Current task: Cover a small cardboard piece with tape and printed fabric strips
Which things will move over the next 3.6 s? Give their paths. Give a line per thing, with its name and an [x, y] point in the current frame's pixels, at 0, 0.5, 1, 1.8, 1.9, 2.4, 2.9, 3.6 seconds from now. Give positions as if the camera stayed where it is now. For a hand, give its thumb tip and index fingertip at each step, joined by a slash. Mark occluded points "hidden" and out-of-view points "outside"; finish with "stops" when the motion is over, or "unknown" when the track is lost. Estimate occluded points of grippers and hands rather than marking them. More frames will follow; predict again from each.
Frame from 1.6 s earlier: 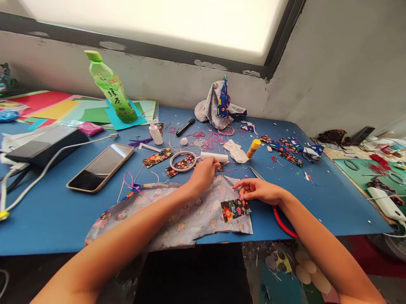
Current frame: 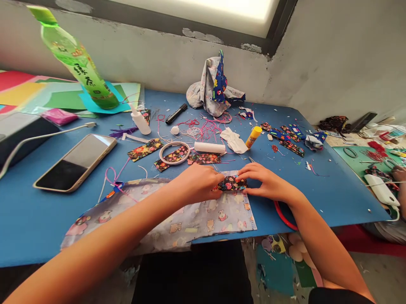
cartoon-print fabric sheet with pale back: [170, 215] [170, 215] [170, 215] [170, 215] [170, 215] [170, 215] [170, 215] [166, 224]
scissors with red and yellow handles: [278, 207] [278, 207] [278, 207] [278, 207] [278, 207] [278, 207] [278, 207] [285, 199]
left hand: [219, 190]/[215, 186] [217, 188]/[215, 188] [217, 189]/[214, 189] [233, 223]/[229, 185] [229, 223]/[225, 186] [244, 158]/[242, 170] [239, 159]/[235, 154] [252, 239]/[245, 235]
right hand: [243, 192]/[236, 182] [245, 190]/[236, 182] [245, 190]/[235, 183] [244, 194]/[236, 183] [245, 194]/[236, 183] [257, 145]/[258, 169] [221, 153]/[222, 150] [280, 200]/[283, 192]

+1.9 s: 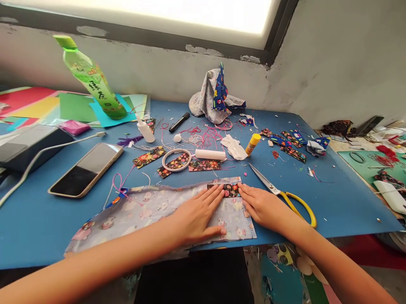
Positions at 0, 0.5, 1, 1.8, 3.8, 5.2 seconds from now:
floral-covered cardboard piece: [226, 190] [231, 195] [228, 188] [228, 195] [215, 221] [228, 262]
cartoon-print fabric sheet with pale back: [164, 215] [164, 215] [164, 215] [166, 230] [154, 239] [201, 238]
scissors with red and yellow handles: [280, 194] [280, 194] [280, 194] [276, 194] [268, 243] [268, 152]
left hand: [228, 231]/[225, 193] [242, 165]/[240, 177] [239, 166]/[235, 161] [251, 248]/[245, 244] [175, 274]/[189, 271] [164, 209]/[170, 218]
right hand: [244, 201]/[236, 190] [254, 153]/[256, 177] [221, 160]/[223, 157] [281, 208]/[284, 199] [250, 272]/[254, 263] [233, 182]/[243, 177]

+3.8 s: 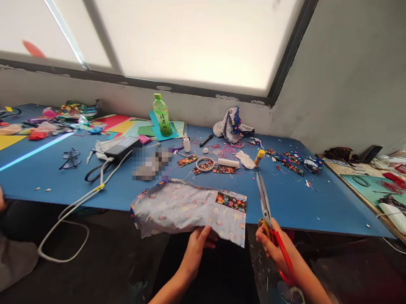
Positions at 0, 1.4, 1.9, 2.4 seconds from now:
floral-covered cardboard piece: [231, 202] [241, 214] [234, 204] [234, 203]
cartoon-print fabric sheet with pale back: [190, 211] [224, 205] [220, 199] [219, 198]
scissors with red and yellow handles: [269, 228] [265, 159] [274, 188] [286, 279]
left hand: [208, 224]/[213, 233] [208, 180]/[208, 189] [218, 197]/[217, 192] [232, 219]/[232, 217]
right hand: [254, 231]/[257, 233] [245, 167]/[250, 167] [272, 191]/[267, 195] outside/[279, 294]

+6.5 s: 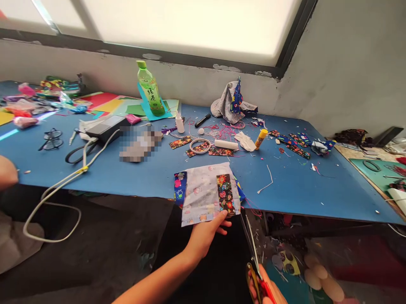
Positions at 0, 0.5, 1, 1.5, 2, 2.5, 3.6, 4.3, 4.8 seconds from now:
scissors with red and yellow handles: hidden [245, 256] [242, 252] [241, 249] [239, 253] [239, 255] hidden hidden [237, 252]
left hand: [227, 211]/[226, 212] [230, 211]/[227, 220] [228, 214]/[225, 225] [229, 212]/[228, 219] [228, 212]/[226, 223] [230, 211]/[226, 218] stops

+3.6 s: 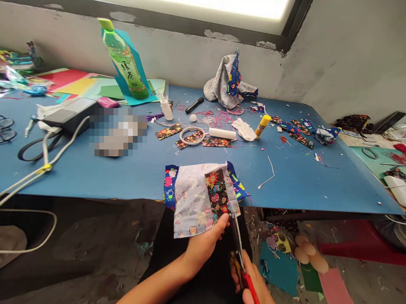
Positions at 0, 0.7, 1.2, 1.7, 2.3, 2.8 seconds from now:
floral-covered cardboard piece: [218, 194] [216, 195] [216, 193] [217, 195] [220, 199] [223, 203]
left hand: [227, 215]/[225, 223] [227, 212]/[224, 222] [228, 208]/[224, 219] [227, 212]/[225, 223] [229, 214]/[226, 226] [230, 220]/[228, 232]

